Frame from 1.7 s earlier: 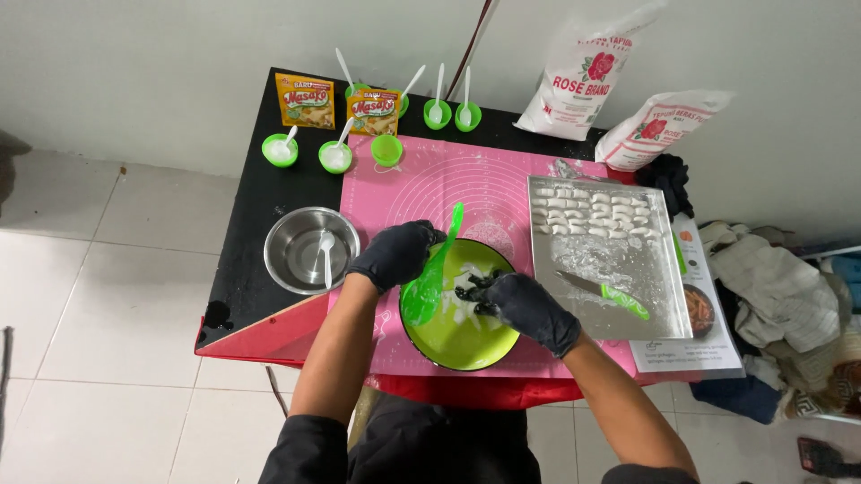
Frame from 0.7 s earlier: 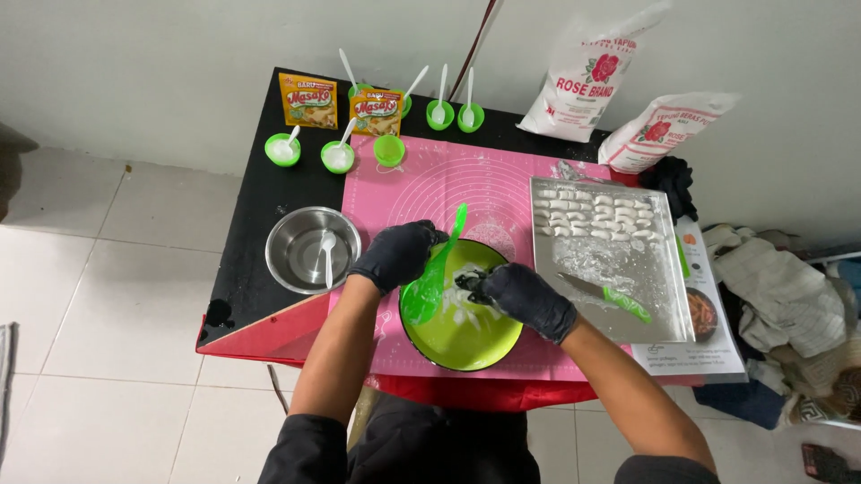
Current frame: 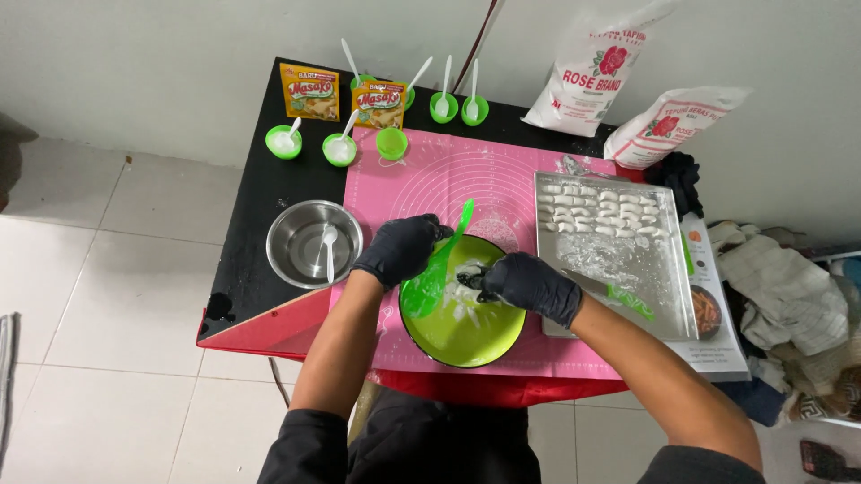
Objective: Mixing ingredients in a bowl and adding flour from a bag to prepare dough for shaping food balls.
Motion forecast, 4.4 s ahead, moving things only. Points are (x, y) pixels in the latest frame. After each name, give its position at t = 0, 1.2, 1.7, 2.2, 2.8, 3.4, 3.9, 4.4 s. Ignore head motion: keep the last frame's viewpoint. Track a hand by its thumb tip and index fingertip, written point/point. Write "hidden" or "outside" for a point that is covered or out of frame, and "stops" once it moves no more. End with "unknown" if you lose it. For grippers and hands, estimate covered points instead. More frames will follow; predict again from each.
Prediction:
right hand: (484, 288)/(489, 294) (459, 309)/(457, 279) (461, 296)/(457, 272) (445, 304)/(444, 273) (467, 280)/(464, 261) (443, 315)/(455, 265) (452, 330)/(442, 282) (454, 310)/(444, 270)

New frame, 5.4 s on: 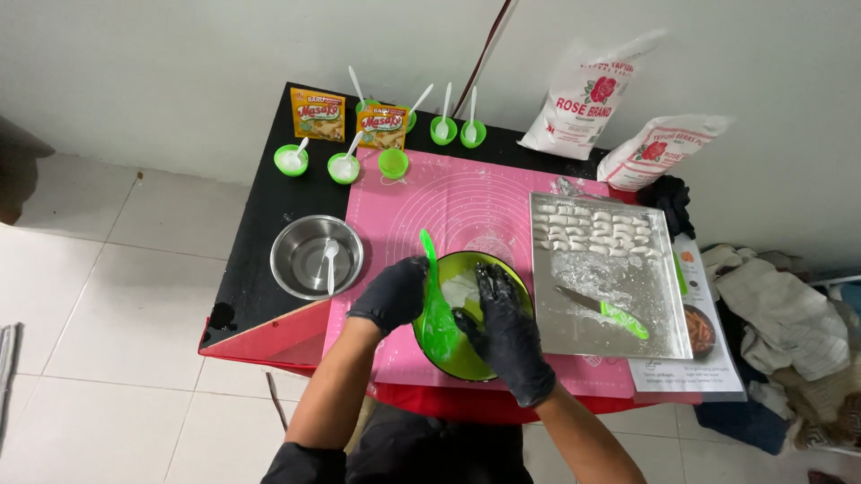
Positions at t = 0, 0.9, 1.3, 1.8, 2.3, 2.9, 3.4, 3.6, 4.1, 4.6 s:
green plastic rice spoon: (435, 298) (451, 306) (461, 301) (470, 280) (501, 281) (480, 281) (480, 282) (482, 281) (478, 254) (490, 259)
left hand: (432, 281)/(432, 259) (452, 252)/(443, 233) (489, 228)/(496, 212) (453, 201)/(446, 191) (491, 282)/(493, 252) (466, 279)/(453, 268) (469, 285)/(455, 272) (468, 284)/(452, 271) (459, 265)/(452, 251) (460, 265)/(457, 256)
right hand: (453, 316)/(471, 276) (476, 293)/(476, 277) (488, 305)/(480, 292) (460, 340)/(482, 293) (515, 289)/(522, 278) (486, 316)/(497, 273) (497, 307)/(501, 297) (509, 306)/(507, 295) (470, 319)/(480, 291) (443, 326)/(448, 276)

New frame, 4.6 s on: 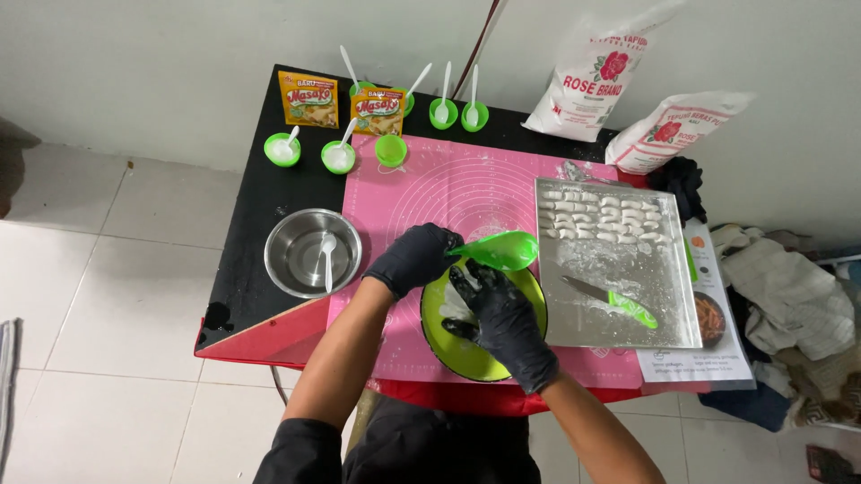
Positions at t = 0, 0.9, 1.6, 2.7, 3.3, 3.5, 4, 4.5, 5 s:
white dough lump: (457, 301) (461, 313) (468, 310) hidden (461, 301) (451, 307) (445, 303) (473, 318) (476, 309)
right hand: (446, 322)/(450, 270) (467, 306)/(442, 280) (459, 323)/(457, 281) (440, 351)/(446, 299) (443, 348)/(435, 318) (460, 339)/(457, 317) (437, 314)/(436, 285) (469, 293)/(473, 286) (462, 324)/(483, 273)

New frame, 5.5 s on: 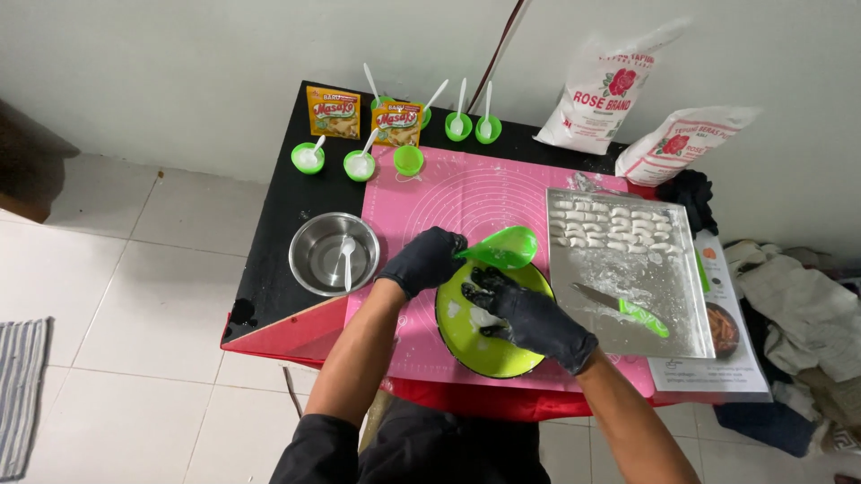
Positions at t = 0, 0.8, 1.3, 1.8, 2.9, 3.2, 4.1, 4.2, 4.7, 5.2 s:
white dough lump: (483, 312) hidden hidden (490, 312) (479, 307) (507, 292) (502, 297) (499, 300) (490, 309) (483, 294)
right hand: (475, 333)/(465, 297) (462, 328)/(464, 301) (481, 303)/(488, 282) (493, 318)/(482, 293) (472, 319)/(479, 289) (504, 298)/(499, 280) (506, 266)/(495, 301) (474, 303)/(483, 287) (485, 314)/(479, 285) (500, 302)/(495, 282)

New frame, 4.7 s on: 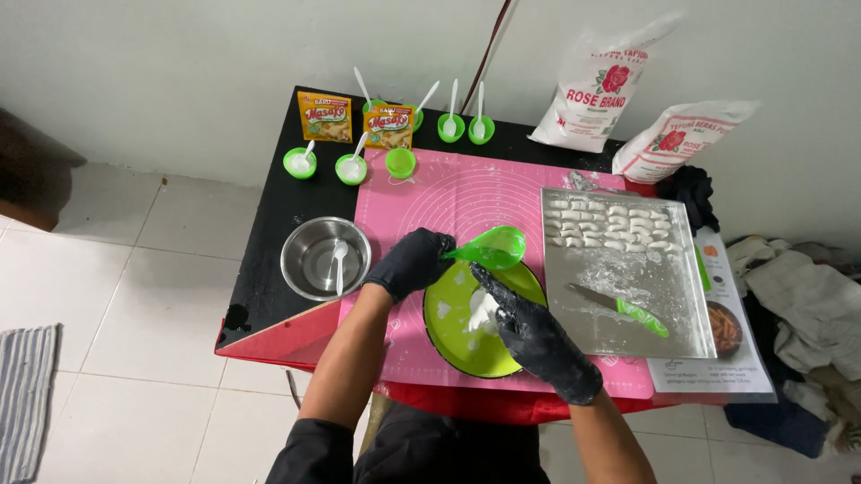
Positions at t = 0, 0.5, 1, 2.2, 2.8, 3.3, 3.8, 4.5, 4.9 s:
white dough lump: (483, 311) (475, 295) hidden (497, 297) (500, 300) (503, 301) (484, 285) (478, 296) (472, 286)
right hand: (478, 315)/(471, 287) (492, 303)/(487, 282) (452, 300)/(455, 270) (485, 297)/(482, 279) (474, 316)/(485, 290) (498, 295)/(492, 285) (481, 319)/(473, 303) (486, 306)/(484, 294) (496, 307)/(488, 292)

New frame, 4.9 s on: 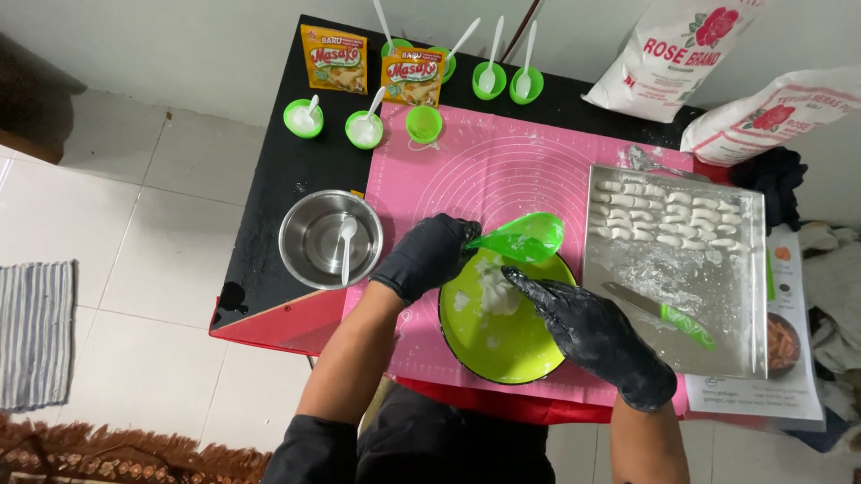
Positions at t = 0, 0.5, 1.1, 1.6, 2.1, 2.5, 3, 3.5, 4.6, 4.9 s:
white dough lump: (498, 292) (498, 288) (492, 279) (518, 303) (536, 303) (513, 297) (489, 298) (471, 308) (475, 305) (468, 303)
right hand: (524, 320)/(516, 300) (511, 320)/(519, 303) (475, 304)/(477, 285) (497, 305)/(506, 282) (526, 307)/(535, 293) (501, 305)/(501, 286) (469, 353)/(465, 297) (474, 339)/(471, 286) (469, 339)/(491, 280) (452, 320)/(451, 282)

